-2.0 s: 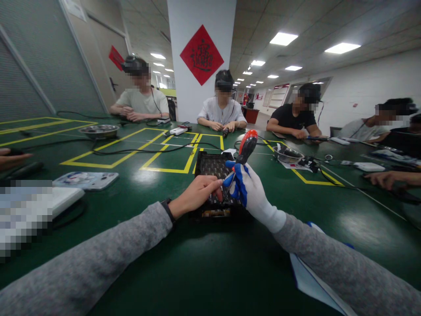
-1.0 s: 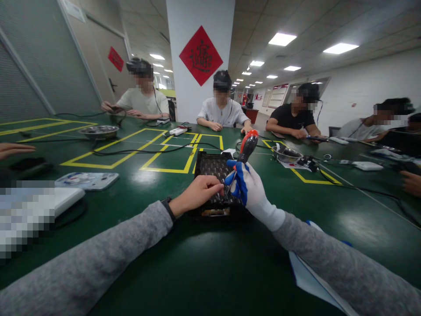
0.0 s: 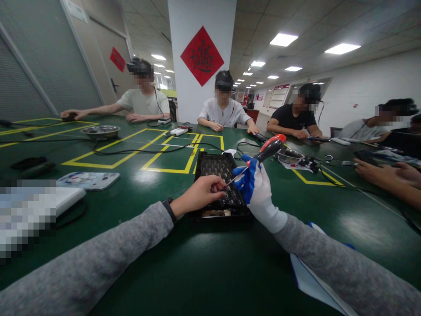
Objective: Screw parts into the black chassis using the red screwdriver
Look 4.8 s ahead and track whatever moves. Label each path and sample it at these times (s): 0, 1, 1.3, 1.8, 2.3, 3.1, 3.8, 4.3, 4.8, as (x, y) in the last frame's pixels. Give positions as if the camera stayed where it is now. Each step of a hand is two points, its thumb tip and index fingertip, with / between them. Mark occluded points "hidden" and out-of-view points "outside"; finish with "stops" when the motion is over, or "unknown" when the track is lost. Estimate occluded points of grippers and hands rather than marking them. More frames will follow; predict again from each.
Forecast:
red and black screwdriver: (262, 155) (252, 155) (249, 155) (250, 155) (249, 155) (245, 156) (250, 156) stops
left hand: (226, 194)/(226, 189) (221, 196)/(224, 193) (222, 197)/(224, 193) (223, 197)/(225, 192) (222, 179)/(221, 198) (226, 182)/(224, 203) (220, 192)/(225, 196) (219, 193)/(226, 197) (230, 198)/(228, 198)
right hand: (257, 163)/(247, 158) (246, 166)/(236, 159) (243, 166)/(233, 160) (245, 165)/(235, 159) (246, 164)/(235, 162) (243, 166)/(231, 164) (247, 164)/(236, 162) stops

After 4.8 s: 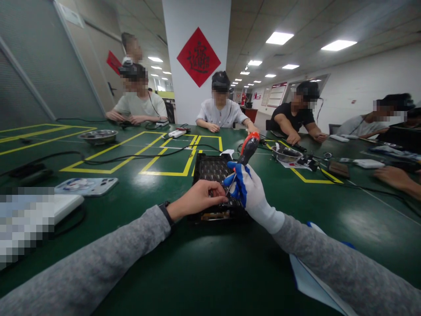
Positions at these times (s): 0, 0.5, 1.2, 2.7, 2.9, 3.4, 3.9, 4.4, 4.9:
red and black screwdriver: (246, 156) (244, 156) (246, 157) (256, 156) (258, 156) (257, 156) (254, 155) (243, 158) (243, 158)
left hand: (228, 200)/(226, 200) (228, 201)/(226, 202) (227, 200)/(229, 202) (223, 199)/(227, 191) (220, 194)/(226, 190) (220, 194)/(225, 190) (221, 185)/(224, 188) (220, 180)/(221, 203) (217, 179)/(221, 204)
right hand: (242, 166)/(232, 165) (242, 166)/(232, 164) (242, 166)/(230, 164) (252, 165)/(244, 161) (254, 165)/(244, 160) (251, 166)/(244, 158) (249, 165)/(241, 160) (241, 168)/(231, 164) (241, 169)/(232, 164)

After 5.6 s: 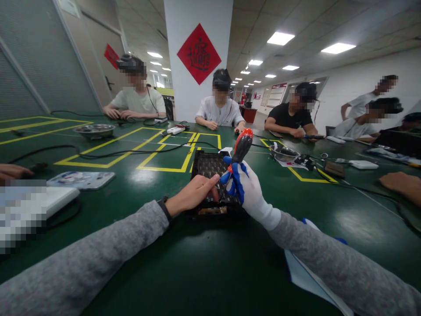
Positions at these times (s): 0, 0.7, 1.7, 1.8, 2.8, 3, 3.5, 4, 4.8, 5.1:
left hand: (219, 176)/(219, 202) (219, 176)/(221, 198) (215, 201)/(221, 201) (215, 202)/(222, 202) (218, 202)/(221, 202) (218, 203)/(221, 202) (218, 202)/(221, 201) (226, 196)/(223, 196) stops

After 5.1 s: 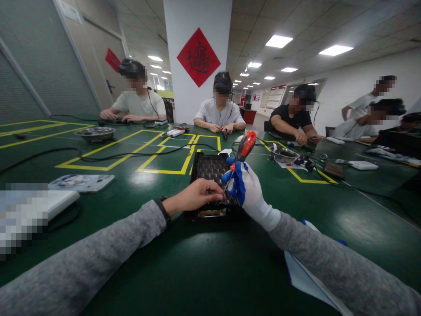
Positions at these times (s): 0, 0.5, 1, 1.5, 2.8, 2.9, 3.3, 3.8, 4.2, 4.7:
red and black screwdriver: (241, 155) (243, 155) (243, 156) (249, 164) (245, 164) (249, 164) (255, 164) (259, 164) (255, 163) (246, 163)
left hand: (224, 198)/(225, 199) (224, 199)/(223, 199) (225, 198)/(223, 200) (207, 169)/(197, 181) (206, 169)/(202, 183) (206, 172)/(206, 180) (208, 186)/(211, 183) (211, 185)/(209, 185) (210, 182)/(208, 188) (207, 182)/(206, 189)
right hand: (241, 163)/(231, 162) (242, 163)/(232, 161) (241, 163)/(233, 161) (236, 166)/(234, 165) (234, 167)/(233, 166) (239, 165)/(237, 164) (246, 164)/(243, 163) (251, 163)/(247, 161) (245, 164)/(242, 159) (234, 169)/(233, 162)

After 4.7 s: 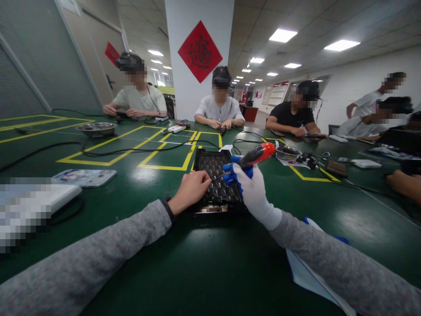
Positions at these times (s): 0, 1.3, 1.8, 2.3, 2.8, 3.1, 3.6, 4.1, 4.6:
red and black screwdriver: (249, 160) (258, 154) (250, 153) stops
left hand: (209, 179)/(208, 185) (211, 173)/(211, 184) (220, 179)/(224, 196) (224, 187)/(225, 202) (225, 189)/(224, 203) (225, 189)/(224, 203) (226, 189)/(224, 204) (223, 181)/(223, 198) (223, 181)/(223, 198)
right hand: (237, 165)/(235, 159) (247, 161)/(242, 157) (245, 160)/(237, 162) stops

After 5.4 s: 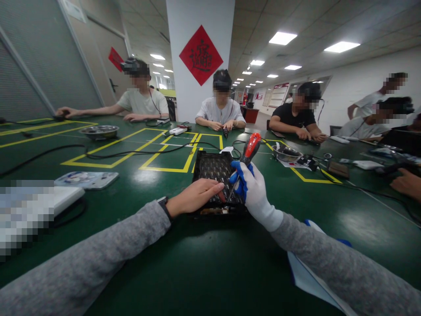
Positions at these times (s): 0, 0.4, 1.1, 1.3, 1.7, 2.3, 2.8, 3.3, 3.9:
left hand: (224, 186)/(226, 202) (224, 186)/(227, 201) (229, 195)/(229, 195) (231, 201)/(229, 198) stops

